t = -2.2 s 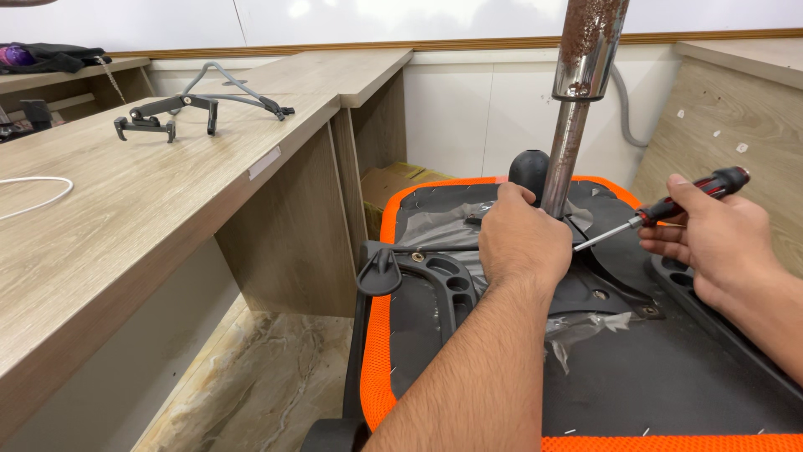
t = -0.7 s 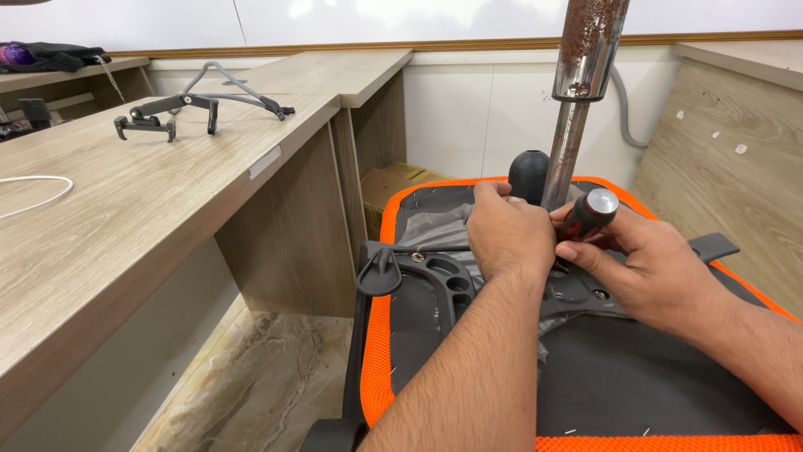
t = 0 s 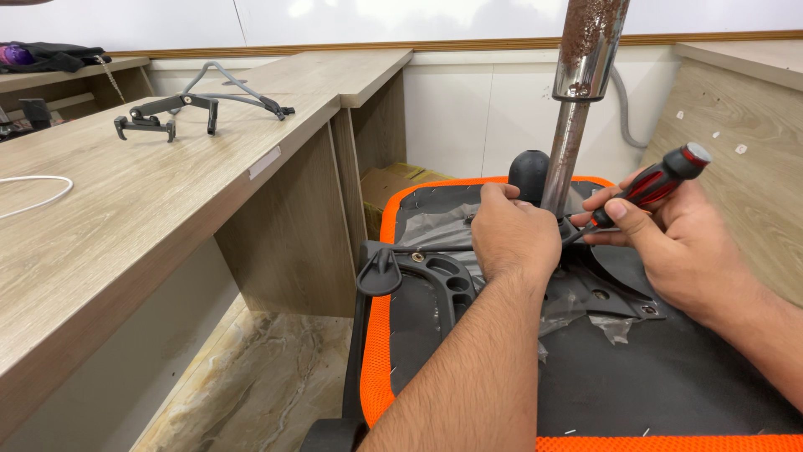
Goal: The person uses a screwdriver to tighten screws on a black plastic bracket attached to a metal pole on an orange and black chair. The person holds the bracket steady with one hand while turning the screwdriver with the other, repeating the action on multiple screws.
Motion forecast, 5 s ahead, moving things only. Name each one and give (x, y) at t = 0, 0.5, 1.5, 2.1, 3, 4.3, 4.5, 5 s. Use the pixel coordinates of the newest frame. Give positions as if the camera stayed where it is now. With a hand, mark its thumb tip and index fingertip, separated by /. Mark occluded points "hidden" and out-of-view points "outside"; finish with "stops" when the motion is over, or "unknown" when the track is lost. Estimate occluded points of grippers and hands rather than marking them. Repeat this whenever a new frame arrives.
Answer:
red and black screwdriver: (624, 201) (605, 210) (569, 192) (565, 194) (634, 192) (601, 190) (594, 183) (575, 180)
left hand: (520, 205)/(513, 196) (523, 204)/(518, 197) (520, 207)/(513, 201) (522, 211)/(513, 204) (542, 222)/(533, 206) (546, 221)/(532, 205) (547, 219)/(531, 205) (553, 212)/(529, 206)
right hand: (615, 201)/(608, 198) (593, 220)/(582, 214) (554, 210)/(536, 211) (552, 212)/(539, 215) (629, 177)/(618, 186) (586, 195)/(584, 195) (577, 191)/(570, 196) (558, 185)/(553, 197)

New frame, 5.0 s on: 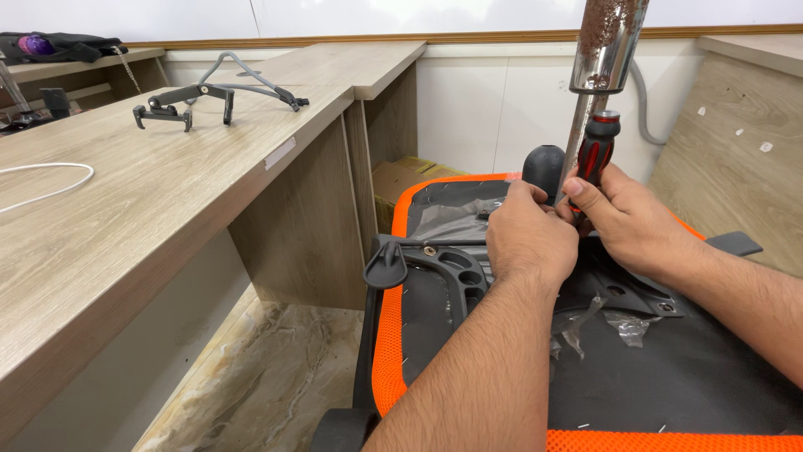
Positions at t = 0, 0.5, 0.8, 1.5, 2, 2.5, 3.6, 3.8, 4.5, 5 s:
red and black screwdriver: (588, 175) (618, 181) (667, 171) (698, 176) (703, 176) (670, 179) (659, 218) (669, 220) (690, 222) (670, 227)
left hand: (566, 206)/(541, 201) (554, 216)/(542, 200) (558, 222)/(544, 200) (584, 219)/(568, 205) (574, 237)/(565, 207) (600, 240)/(597, 223) (631, 237)/(616, 234) (635, 239)/(624, 233) (643, 246)/(625, 245) (609, 254)/(603, 256)
right hand: (572, 180)/(565, 192) (607, 174)/(593, 191) (672, 150)/(648, 170) (694, 147)/(700, 154) (733, 135)/(704, 160) (662, 166)/(656, 164) (712, 205)/(671, 187) (723, 190)/(672, 204) outside/(717, 188) (746, 159)/(714, 177)

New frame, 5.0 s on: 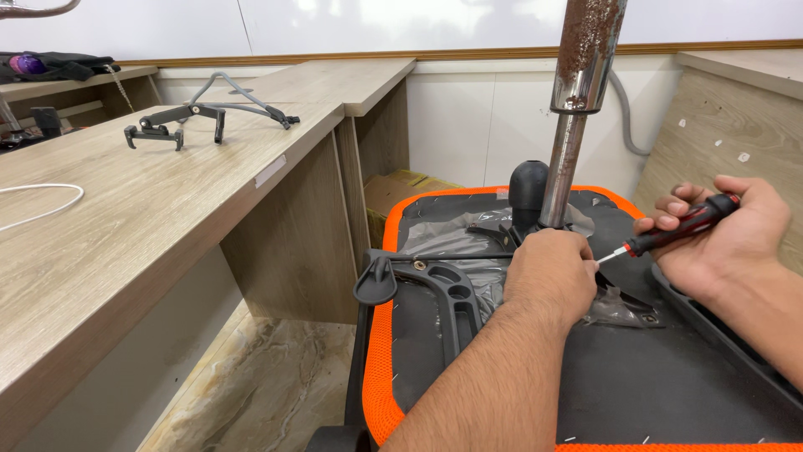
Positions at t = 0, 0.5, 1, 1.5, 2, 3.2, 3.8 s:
left hand: (595, 266)/(590, 267) (597, 262)/(589, 265) (606, 264)/(588, 257) (613, 264)/(597, 257) (595, 237)/(576, 223) (527, 233)/(520, 209) (540, 235)/(539, 219)
right hand: (723, 171)/(694, 189) (763, 183)/(711, 202) (792, 173)/(705, 201) (793, 155)/(710, 195) (741, 166)/(721, 196) (796, 171)/(714, 193) (762, 195)/(710, 209)

